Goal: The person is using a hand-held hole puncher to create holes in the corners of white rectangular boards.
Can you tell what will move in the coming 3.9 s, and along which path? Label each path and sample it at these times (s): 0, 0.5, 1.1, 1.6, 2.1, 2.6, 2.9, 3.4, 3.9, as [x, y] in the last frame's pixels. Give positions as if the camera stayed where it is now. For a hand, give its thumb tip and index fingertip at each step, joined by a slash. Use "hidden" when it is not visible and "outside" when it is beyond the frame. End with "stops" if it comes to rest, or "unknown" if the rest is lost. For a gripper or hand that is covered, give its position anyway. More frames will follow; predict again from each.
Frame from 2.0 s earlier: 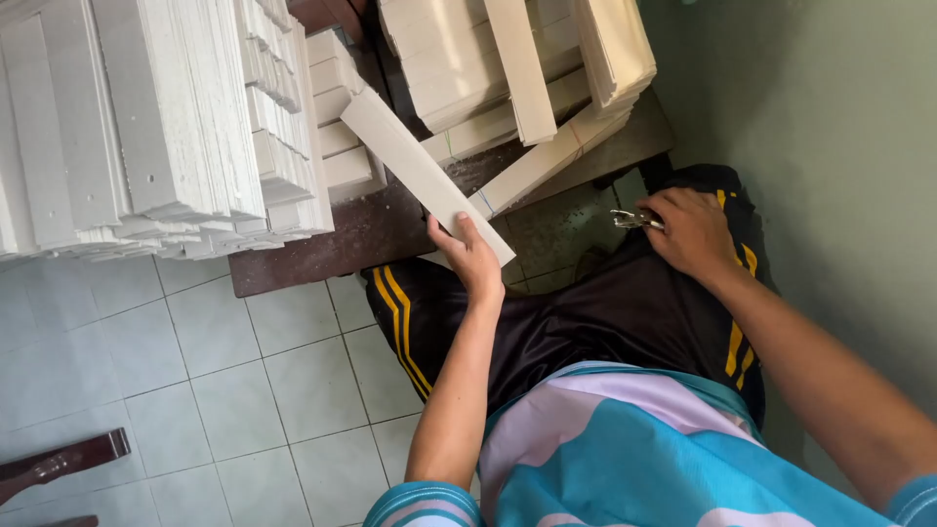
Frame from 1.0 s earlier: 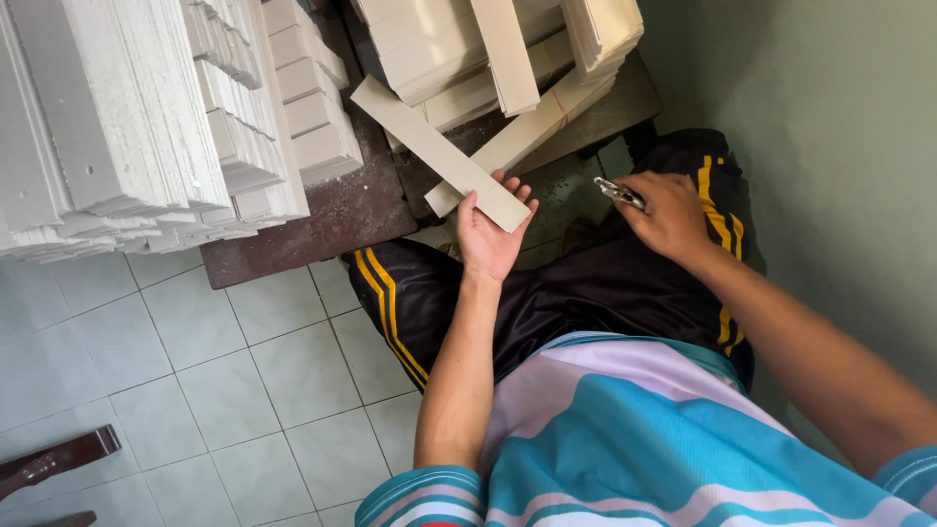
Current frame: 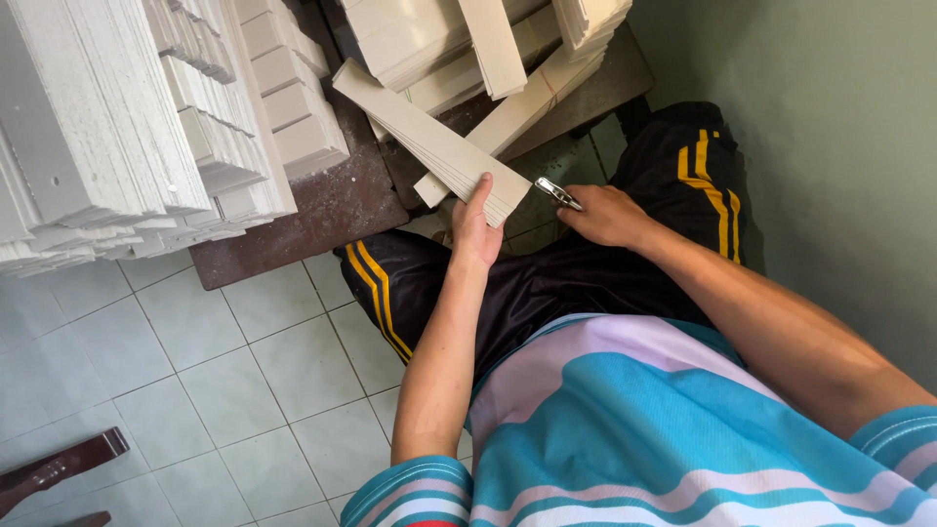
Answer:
metal hand-held hole puncher: [558, 193] [555, 192] [531, 192] [530, 192] [536, 190] [538, 182] [551, 189] [545, 198] [530, 198]
right hand: [560, 210]/[571, 219] [557, 206]/[574, 218] [535, 209]/[556, 216] [530, 207]/[548, 215] [542, 213]/[538, 214] [545, 203]/[566, 203] [550, 205]/[568, 213] [547, 213]/[557, 225] [528, 216]/[538, 224]

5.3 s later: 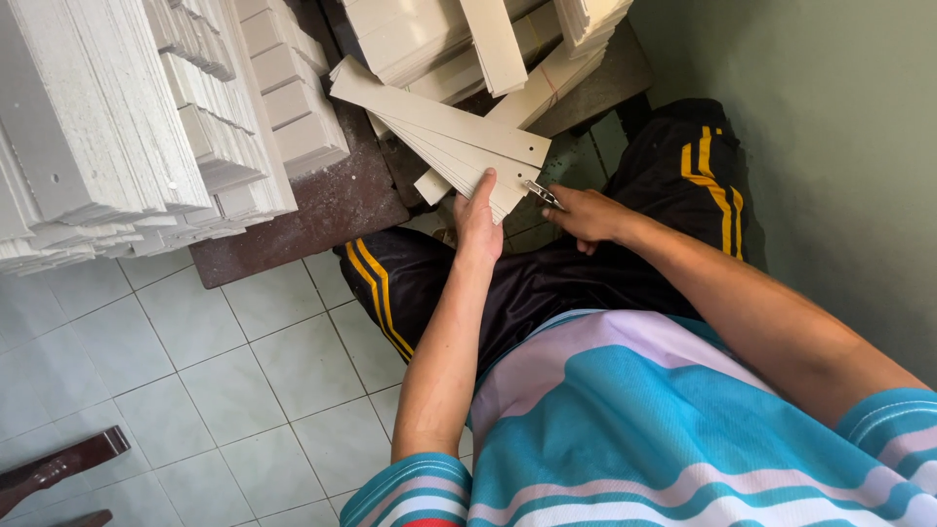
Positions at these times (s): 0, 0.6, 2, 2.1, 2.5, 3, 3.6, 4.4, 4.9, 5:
right hand: [547, 213]/[551, 213] [542, 213]/[556, 225] [547, 198]/[561, 198] [546, 198]/[559, 199] [537, 210]/[562, 216] [528, 218]/[539, 227] [525, 222]/[524, 219] [537, 204]/[541, 200] [542, 205]/[564, 218] [539, 204]/[561, 219]

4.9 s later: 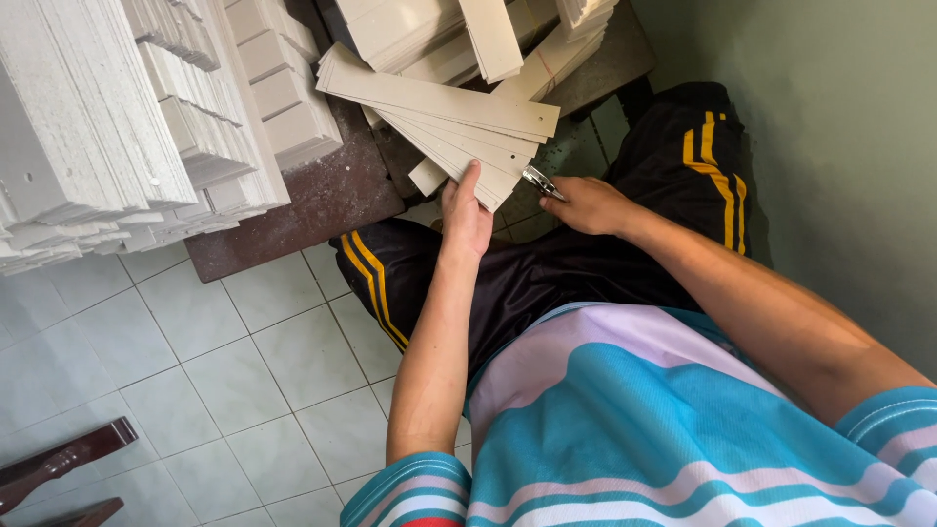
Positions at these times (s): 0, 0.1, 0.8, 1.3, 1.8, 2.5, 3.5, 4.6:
metal hand-held hole puncher: [542, 181] [540, 182] [522, 186] [526, 181] [531, 177] [532, 188] [527, 182] [535, 188]
right hand: [540, 195]/[563, 208] [537, 194]/[559, 210] [517, 207]/[521, 208] [533, 207]/[525, 204] [536, 199]/[546, 205] [531, 206]/[545, 218] [528, 205]/[534, 203] [538, 199]/[556, 212]

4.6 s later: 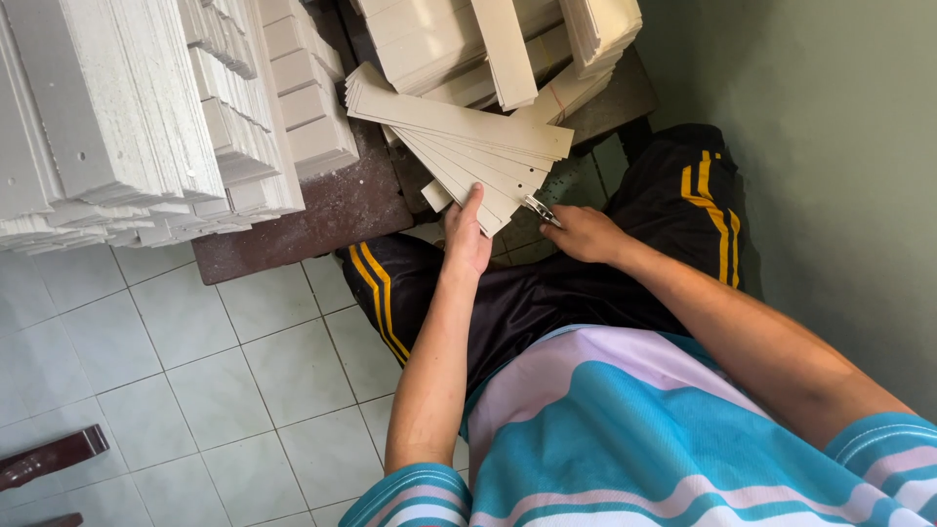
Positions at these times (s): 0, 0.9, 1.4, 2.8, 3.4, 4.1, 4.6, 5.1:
metal hand-held hole puncher: [542, 211] [527, 205] [532, 195] [537, 210] [524, 211] [519, 209] [522, 206] [526, 200]
right hand: [544, 222]/[561, 235] [527, 233]/[524, 229] [540, 213]/[556, 215] [535, 223]/[554, 235] [526, 227]/[542, 240] [523, 229]/[527, 233] [526, 230]/[521, 229] [535, 225]/[528, 223]

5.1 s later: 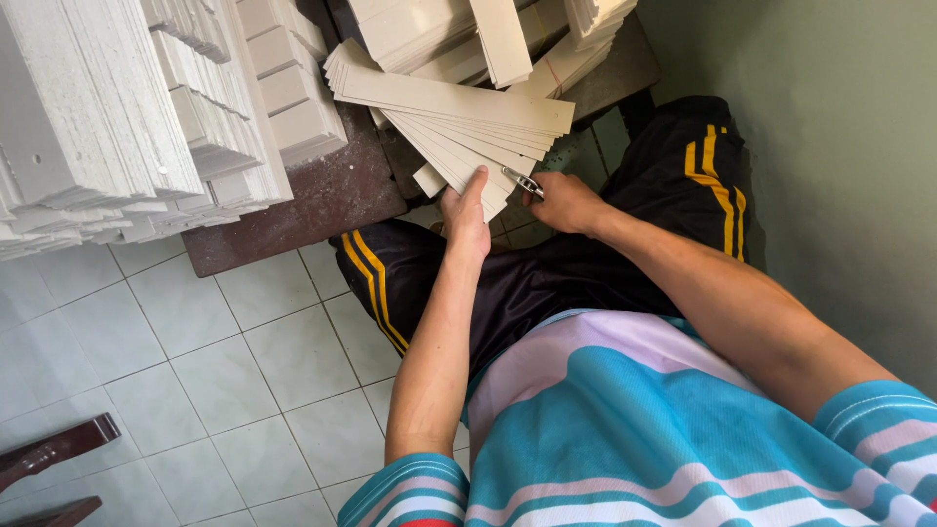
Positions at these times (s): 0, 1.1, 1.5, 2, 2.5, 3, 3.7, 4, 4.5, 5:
metal hand-held hole puncher: [523, 181] [518, 194] [514, 193] [517, 192] [520, 185] [523, 180] [513, 198] [513, 197] [516, 190] [522, 182]
right hand: [532, 208]/[525, 206] [520, 211]/[531, 222] [514, 219]/[523, 227] [522, 217]/[516, 216] [529, 209]/[531, 207] [525, 202]/[532, 194] [513, 219]/[523, 230] [509, 220]/[512, 221] [521, 214]/[516, 213] [527, 201]/[540, 203]

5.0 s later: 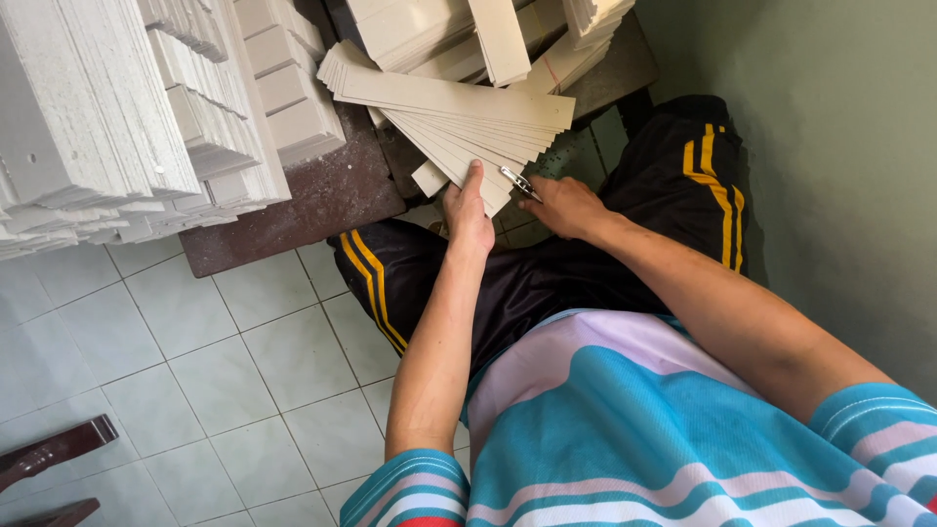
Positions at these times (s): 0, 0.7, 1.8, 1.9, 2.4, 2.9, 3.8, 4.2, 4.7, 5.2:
metal hand-held hole puncher: [520, 181] [528, 193] [512, 191] [515, 189] [519, 186] [512, 200] [517, 192] [524, 185] [522, 191] [513, 195]
right hand: [525, 201]/[537, 202] [528, 204]/[547, 216] [520, 216]/[512, 216] [522, 212]/[518, 210] [523, 204]/[531, 207] [509, 224]/[517, 235] [524, 215]/[520, 214] [526, 207]/[529, 194] [524, 202]/[545, 215] [515, 218]/[523, 230]

